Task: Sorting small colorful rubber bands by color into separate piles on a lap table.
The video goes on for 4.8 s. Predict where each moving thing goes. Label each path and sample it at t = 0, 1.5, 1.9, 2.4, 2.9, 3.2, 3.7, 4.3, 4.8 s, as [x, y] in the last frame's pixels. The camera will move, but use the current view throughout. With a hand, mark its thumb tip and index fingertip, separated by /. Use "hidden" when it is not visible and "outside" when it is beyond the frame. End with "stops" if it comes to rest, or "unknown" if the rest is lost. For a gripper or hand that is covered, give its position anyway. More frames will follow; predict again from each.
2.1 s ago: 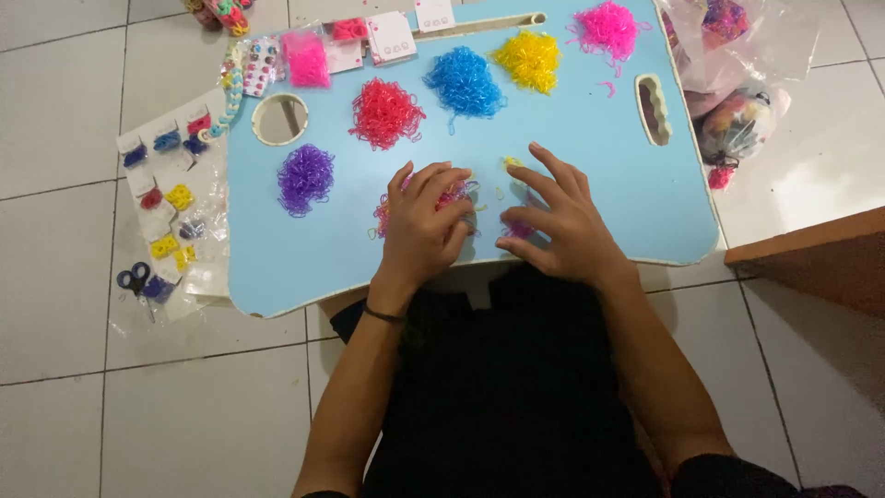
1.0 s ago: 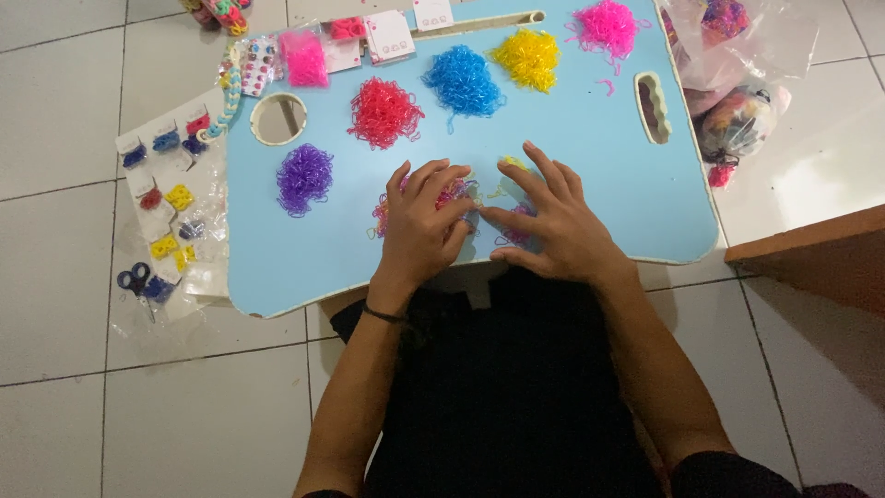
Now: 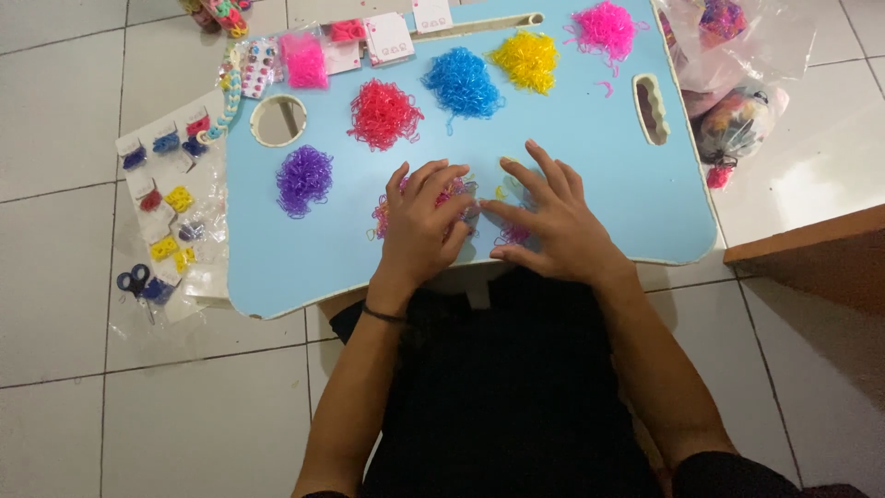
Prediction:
left hand: [466, 212]/[474, 204] [461, 207]/[466, 201] [462, 207]/[468, 202] [463, 206]/[471, 202] [461, 208]/[467, 200] [463, 209]/[472, 200] [465, 209]/[473, 198] [468, 213]/[475, 203] [480, 226]/[492, 213]
right hand: [485, 259]/[481, 207] [484, 257]/[486, 210] [485, 260]/[484, 215] [486, 261]/[487, 215] [486, 258]/[493, 210] [484, 256]/[484, 193] [485, 244]/[496, 190] [491, 234]/[502, 201] [491, 240]/[497, 216]

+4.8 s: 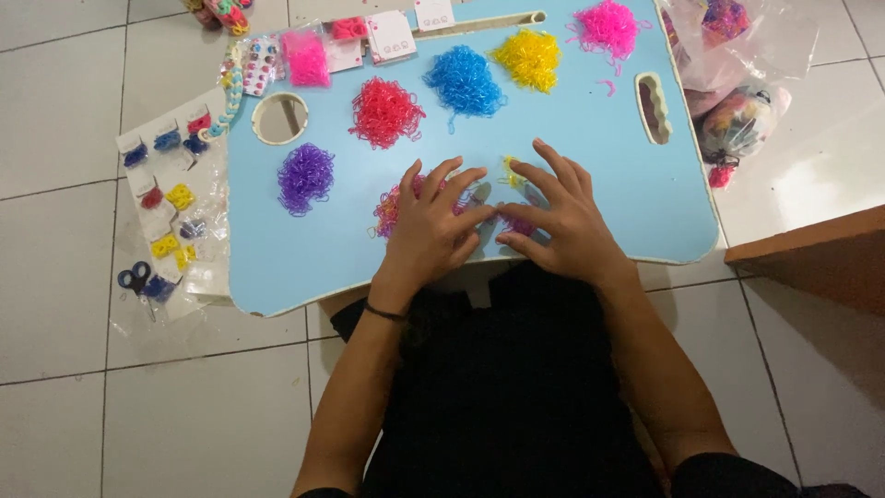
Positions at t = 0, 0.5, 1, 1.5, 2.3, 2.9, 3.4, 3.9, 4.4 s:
left hand: [481, 225]/[493, 212] [480, 222]/[493, 207] [477, 219]/[483, 213] [470, 211]/[475, 208] [481, 228]/[486, 225] [475, 216]/[489, 199] [474, 218]/[492, 194] [466, 208]/[476, 189] [470, 211]/[482, 194]
right hand: [492, 240]/[498, 215] [495, 240]/[507, 224] [493, 235]/[497, 202] [486, 256]/[486, 216] [488, 244]/[493, 206] [492, 234]/[499, 193] [491, 236]/[497, 197] [485, 245]/[483, 196] [485, 237]/[491, 182]

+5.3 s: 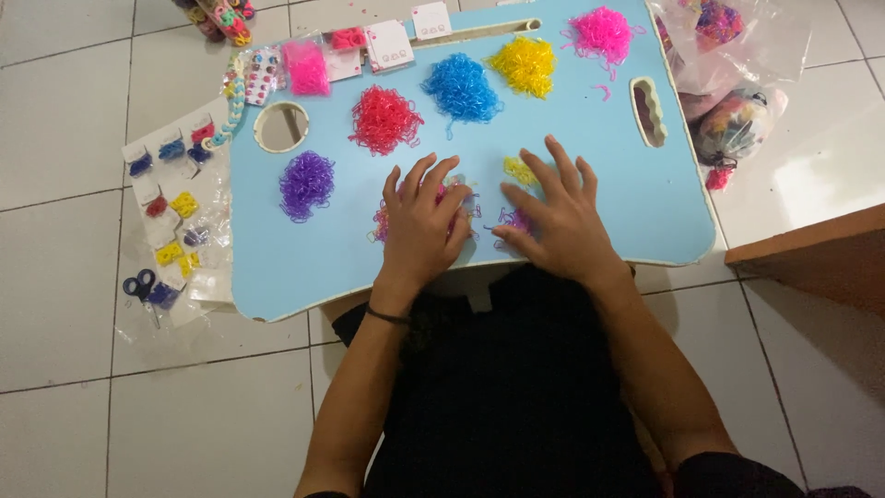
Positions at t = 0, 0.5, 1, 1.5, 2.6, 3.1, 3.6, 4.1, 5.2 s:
left hand: [465, 208]/[471, 190] [468, 211]/[479, 187] [467, 215]/[472, 211] [467, 214]/[476, 206] [470, 217]/[484, 200] [466, 212]/[474, 193] [461, 209]/[472, 191] [455, 204]/[463, 183] [463, 210]/[467, 204]
right hand: [488, 232]/[501, 192] [484, 238]/[489, 188] [482, 258]/[483, 214] [486, 253]/[492, 213] [495, 221]/[508, 177] [531, 198]/[530, 182] [535, 206]/[524, 193] [480, 249]/[475, 187] [491, 208]/[479, 201]

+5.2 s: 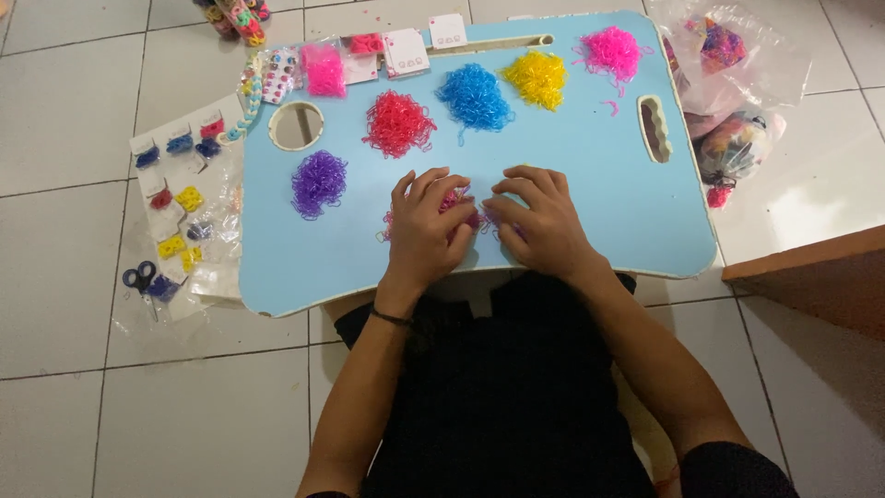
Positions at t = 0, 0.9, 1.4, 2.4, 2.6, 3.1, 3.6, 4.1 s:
right hand: [499, 215]/[488, 207] [510, 219]/[497, 222] [503, 223]/[490, 227] [517, 216]/[503, 219] [511, 219]/[491, 214] [516, 210]/[494, 194] [523, 205]/[504, 189] [512, 220]/[494, 222]

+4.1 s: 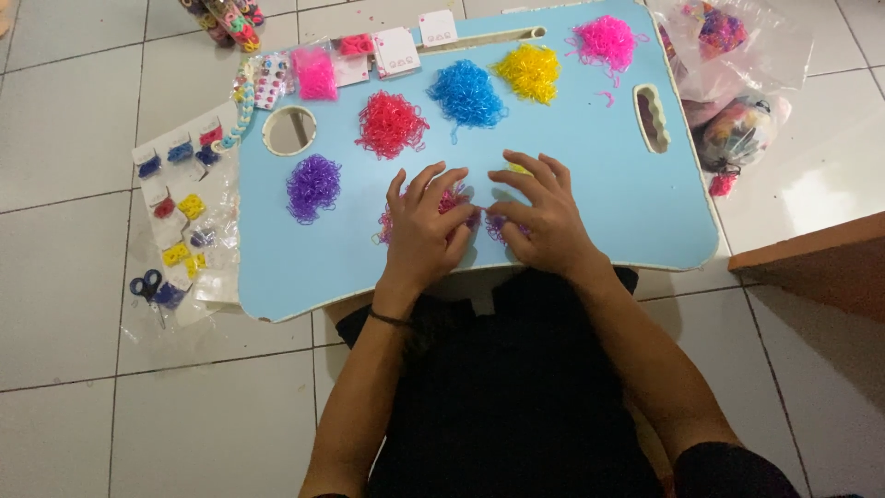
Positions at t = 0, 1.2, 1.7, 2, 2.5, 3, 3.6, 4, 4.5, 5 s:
left hand: [471, 218]/[476, 213] [472, 219]/[478, 217] [473, 219]/[481, 213] [470, 218]/[478, 211] [471, 217]/[477, 210] [473, 217]/[478, 205] [471, 217]/[473, 211] [482, 230]/[496, 213] stops
right hand: [508, 217]/[490, 219] [495, 223]/[488, 231] [505, 214]/[489, 215] [502, 216]/[489, 220] [504, 212]/[489, 213] [513, 207]/[501, 213] [535, 190]/[517, 183] [526, 197]/[512, 200] [531, 202]/[512, 209] [525, 204]/[508, 211]

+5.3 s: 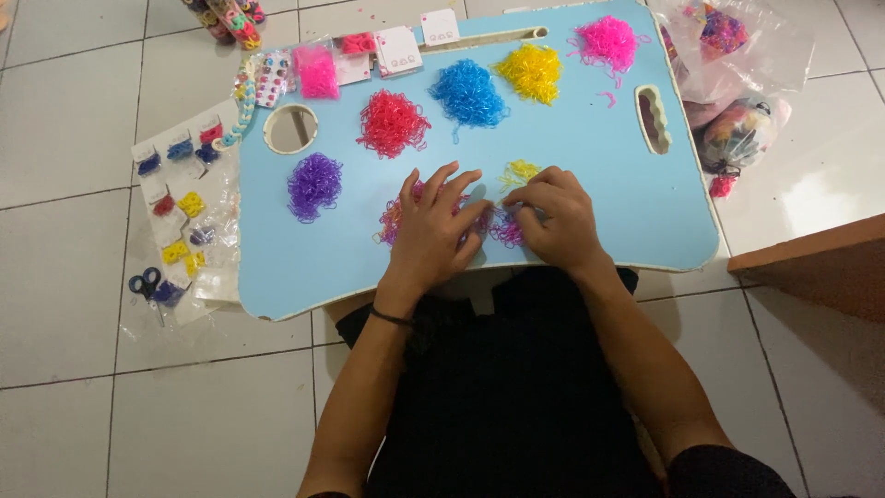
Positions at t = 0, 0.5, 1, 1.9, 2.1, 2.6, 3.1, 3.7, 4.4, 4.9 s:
left hand: [480, 225]/[489, 207] [466, 215]/[476, 202] [444, 202]/[457, 186] [446, 202]/[457, 185] [447, 203]/[458, 185] [446, 203]/[458, 185] [445, 202]/[457, 184] [466, 217]/[471, 216] [477, 215]/[479, 207] [473, 209]/[476, 197]
right hand: [527, 203]/[507, 202] [516, 209]/[491, 201] [478, 240]/[476, 228] [477, 245]/[473, 239] [480, 237]/[471, 236] [476, 242]/[469, 243] [479, 244]/[476, 240] [484, 229]/[489, 223] [489, 221]/[490, 213] [515, 184]/[518, 184]

